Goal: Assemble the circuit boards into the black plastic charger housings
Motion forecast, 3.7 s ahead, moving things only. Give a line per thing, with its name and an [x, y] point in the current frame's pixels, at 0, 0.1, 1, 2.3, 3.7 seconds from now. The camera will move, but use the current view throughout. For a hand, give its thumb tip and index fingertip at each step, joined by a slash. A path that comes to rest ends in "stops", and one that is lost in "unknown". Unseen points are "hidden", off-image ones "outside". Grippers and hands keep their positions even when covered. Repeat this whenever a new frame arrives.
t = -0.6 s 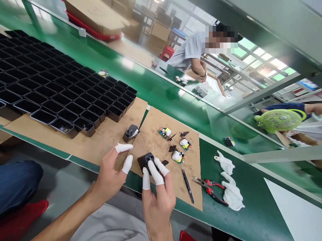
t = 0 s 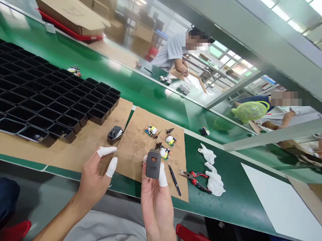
black plastic charger housing: [153, 165] [155, 164] [132, 159] [166, 157] [136, 159]
left hand: [114, 158]/[115, 151] [114, 157]/[115, 151] [114, 155]/[115, 149] [113, 158]/[114, 152] [107, 157]/[110, 152]
right hand: [165, 165]/[155, 156] [163, 165]/[152, 155] [134, 171]/[130, 157] [168, 161]/[166, 156] [143, 158]/[145, 150]

